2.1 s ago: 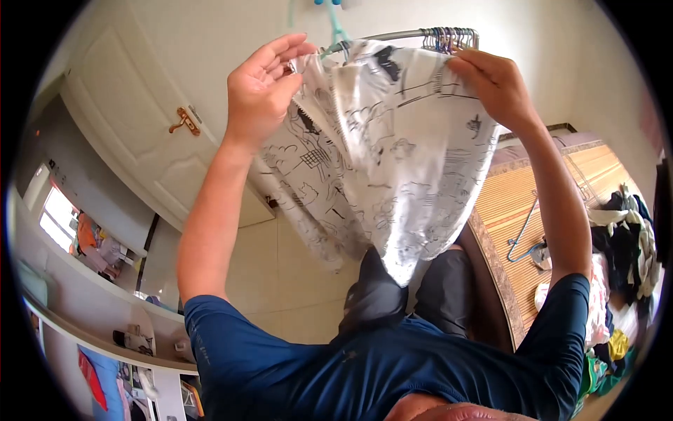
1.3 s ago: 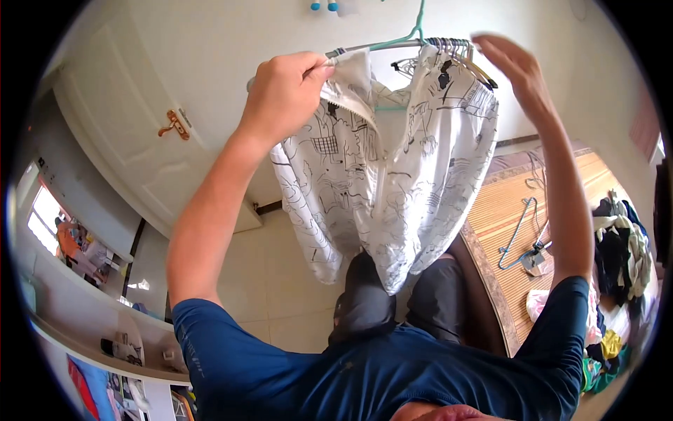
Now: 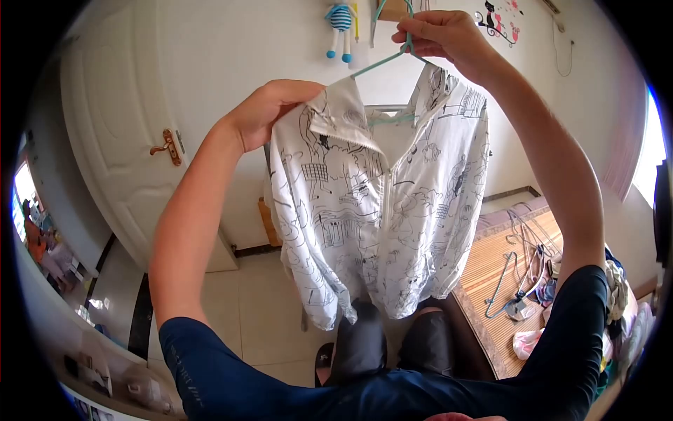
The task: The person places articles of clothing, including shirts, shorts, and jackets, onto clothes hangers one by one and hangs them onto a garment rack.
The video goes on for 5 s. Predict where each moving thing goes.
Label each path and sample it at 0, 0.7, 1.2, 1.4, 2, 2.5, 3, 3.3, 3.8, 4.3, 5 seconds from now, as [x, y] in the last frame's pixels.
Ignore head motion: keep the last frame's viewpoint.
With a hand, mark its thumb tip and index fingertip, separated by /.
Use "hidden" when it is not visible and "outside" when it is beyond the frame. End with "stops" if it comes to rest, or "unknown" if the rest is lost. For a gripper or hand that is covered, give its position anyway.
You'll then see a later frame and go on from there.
white jacket with black sketch print: [381, 189] [366, 204] [375, 221] [391, 235] [465, 259] [483, 253] [485, 266] [458, 246] [418, 221] [407, 243] [407, 251]
teal hanger: [405, 55] [396, 76] [388, 97] [423, 112] [519, 129] [528, 152] [469, 135] [437, 128] [391, 122] [375, 137] [378, 137]
left hand: [319, 86]/[333, 90] [320, 97]/[317, 97] [321, 136]/[327, 132] [353, 142]/[361, 137] [469, 143]/[473, 136] [415, 191]/[413, 176] [384, 235]/[381, 235] [385, 239]/[386, 234] [386, 242]/[388, 235] [376, 319]/[373, 313] [377, 339]/[377, 326]
right hand: [408, 21]/[399, 27] [399, 43]/[399, 53] [391, 58]/[391, 70] [457, 101]/[451, 95] [575, 188]/[583, 205] [575, 174]/[587, 193] [556, 192]/[556, 199] [498, 170]/[497, 177] [417, 142]/[422, 144] [395, 172]/[395, 172] [409, 315]/[419, 304]

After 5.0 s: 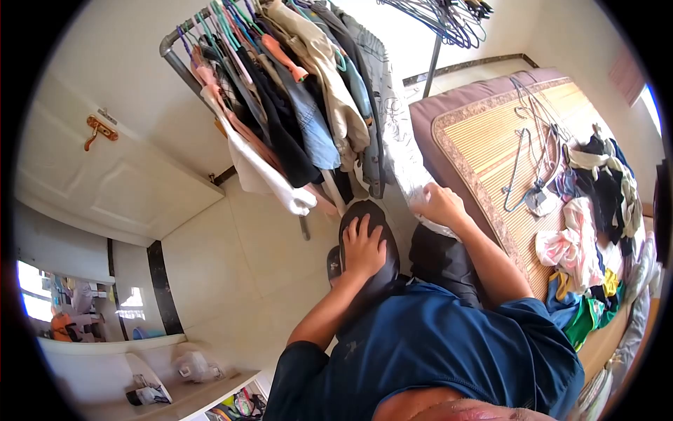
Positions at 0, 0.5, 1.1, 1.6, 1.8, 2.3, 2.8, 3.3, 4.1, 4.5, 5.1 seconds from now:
white jacket with black sketch print: [397, 126] [390, 107] [371, 101] stops
white jacket with pink paw print: [570, 244] [570, 244] [570, 244] [570, 244] [583, 243] [550, 239] [466, 224] [440, 232] [392, 258] [399, 210] [430, 214]
left hand: [384, 242]/[381, 226] [385, 242]/[383, 228] [391, 238]/[391, 225] [395, 235]/[397, 224] [401, 235]/[402, 223] [432, 226]/[431, 220] [401, 221]/[404, 217] [337, 223]/[354, 212] [340, 263]/[332, 259] [303, 244]/[291, 238] [368, 254]/[371, 242]
right hand: [417, 207]/[426, 191] [387, 168]/[393, 164] [445, 190]/[443, 185] [528, 205]/[531, 198] [571, 231]/[580, 226] [502, 249]/[499, 250] [477, 266]/[488, 236] [488, 249]/[483, 249] [435, 260]/[429, 247] [494, 154]/[491, 145] [506, 142]/[505, 127]

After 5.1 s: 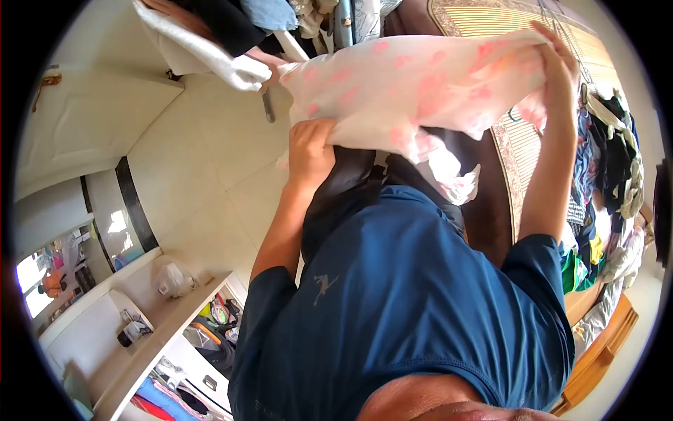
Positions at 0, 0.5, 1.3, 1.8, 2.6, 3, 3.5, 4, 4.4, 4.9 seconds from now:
white jacket with pink paw print: [415, 93] [408, 90] [374, 60] [344, 80] [301, 89] [390, 82] [390, 82] [411, 77] [408, 87] [408, 100]
left hand: [329, 136]/[335, 122] [323, 125]/[320, 121] [204, 113]/[205, 100] [147, 158]/[162, 125] [131, 164]/[131, 136] [293, 139]/[307, 139] [300, 117]/[295, 99] [291, 136]/[283, 107] [294, 134]/[286, 114] [303, 141]/[310, 125]
right hand: [531, 39]/[531, 24] [380, 144]/[379, 120] outside outside [320, 28]/[315, 32] [423, 48]/[405, 44] [436, 43]/[421, 39] [479, 83]/[478, 79] [551, 108]/[562, 114] [562, 112]/[559, 115]

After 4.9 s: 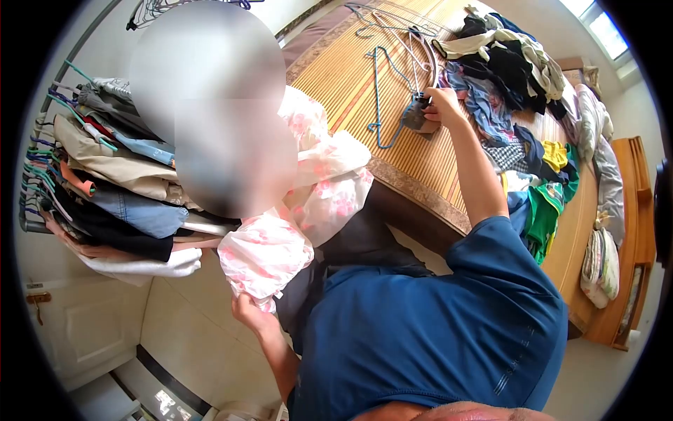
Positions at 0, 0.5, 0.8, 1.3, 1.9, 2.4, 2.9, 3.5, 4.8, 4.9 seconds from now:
white jacket with pink paw print: [300, 205] [304, 207] [305, 208] [276, 222] [245, 253] [249, 238] [239, 252] [247, 271] [268, 227] [268, 229]
metal clip hanger with black hook: [427, 65] [467, 81] [469, 54] [373, 123] [275, 226] [265, 245] [238, 264] [231, 298] [223, 304] [223, 307]
left hand: [247, 291]/[245, 276] [249, 282]/[240, 265] [256, 279]/[240, 266] [230, 291]/[219, 284] [174, 318]/[169, 301] [194, 310]/[193, 297] [196, 317]/[193, 302] [215, 318]/[205, 300] [236, 312]/[241, 307] [234, 313]/[237, 307]
right hand: [426, 92]/[427, 97] [456, 108]/[456, 107] [456, 117]/[460, 115] [444, 210]/[428, 188] [397, 234]/[383, 228] [380, 235]/[360, 232] [332, 217]/[282, 219] [276, 221]/[251, 236] [240, 271]/[251, 263] [235, 254]/[244, 256]

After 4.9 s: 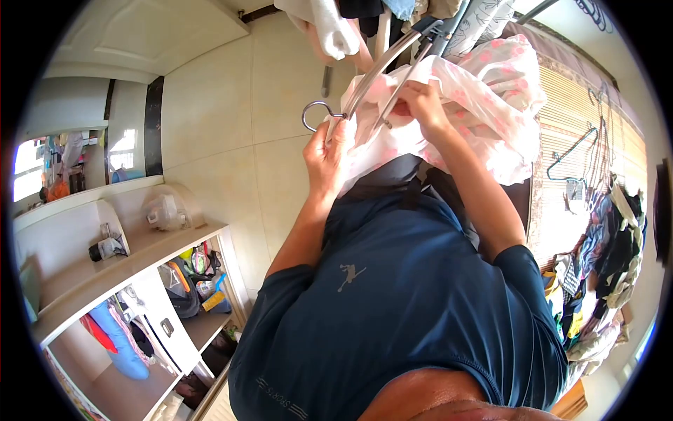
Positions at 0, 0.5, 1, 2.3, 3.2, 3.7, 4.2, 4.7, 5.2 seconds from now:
white jacket with pink paw print: [457, 111] [466, 117] [452, 122] [460, 114] [467, 116] [456, 117] [418, 116] [419, 109] [405, 116]
metal clip hanger with black hook: [357, 105] [390, 111] [392, 110] [489, 101] [428, 120] [408, 106] [389, 112] [406, 94] [407, 97]
left hand: [346, 122]/[348, 120] [369, 122]/[373, 117] [368, 104]/[377, 91] [387, 114]/[383, 104] [410, 127]/[411, 105] [396, 109]/[391, 102] [376, 114]/[370, 112] [396, 96]/[389, 91] [394, 95]/[388, 89]
right hand: [394, 87]/[394, 97] [448, 81]/[434, 84] [451, 85]/[443, 96] [531, 111]/[521, 101] [476, 101]/[465, 100] [457, 102]/[457, 105] [489, 91]/[482, 80] [486, 99]/[485, 90] [447, 106]/[452, 102]

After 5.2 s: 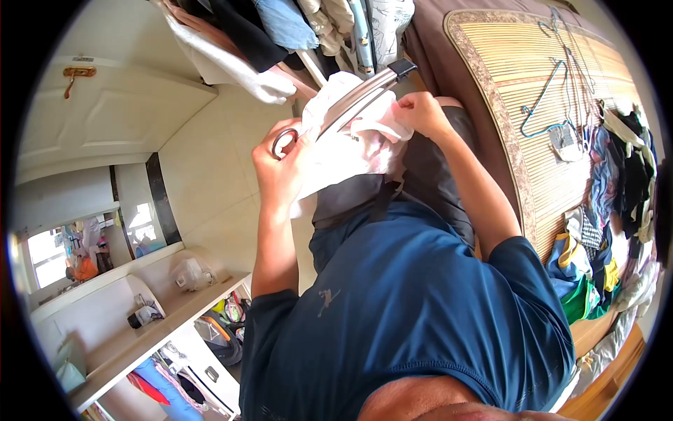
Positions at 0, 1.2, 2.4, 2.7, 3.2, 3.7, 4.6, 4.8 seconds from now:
white jacket with pink paw print: [347, 137] [324, 32] [373, 81] [358, 44] outside outside [358, 1] [348, 3]
metal clip hanger with black hook: [328, 124] [242, 46] [338, 30] outside hidden hidden hidden hidden
left hand: [314, 129]/[309, 125] [232, 51]/[224, 31] [346, 16]/[341, 5] [278, 24]/outside [185, 19]/outside unknown
right hand: [392, 108]/[400, 101] [475, 52]/[501, 12] [456, 49]/[452, 10] [491, 3]/outside unknown

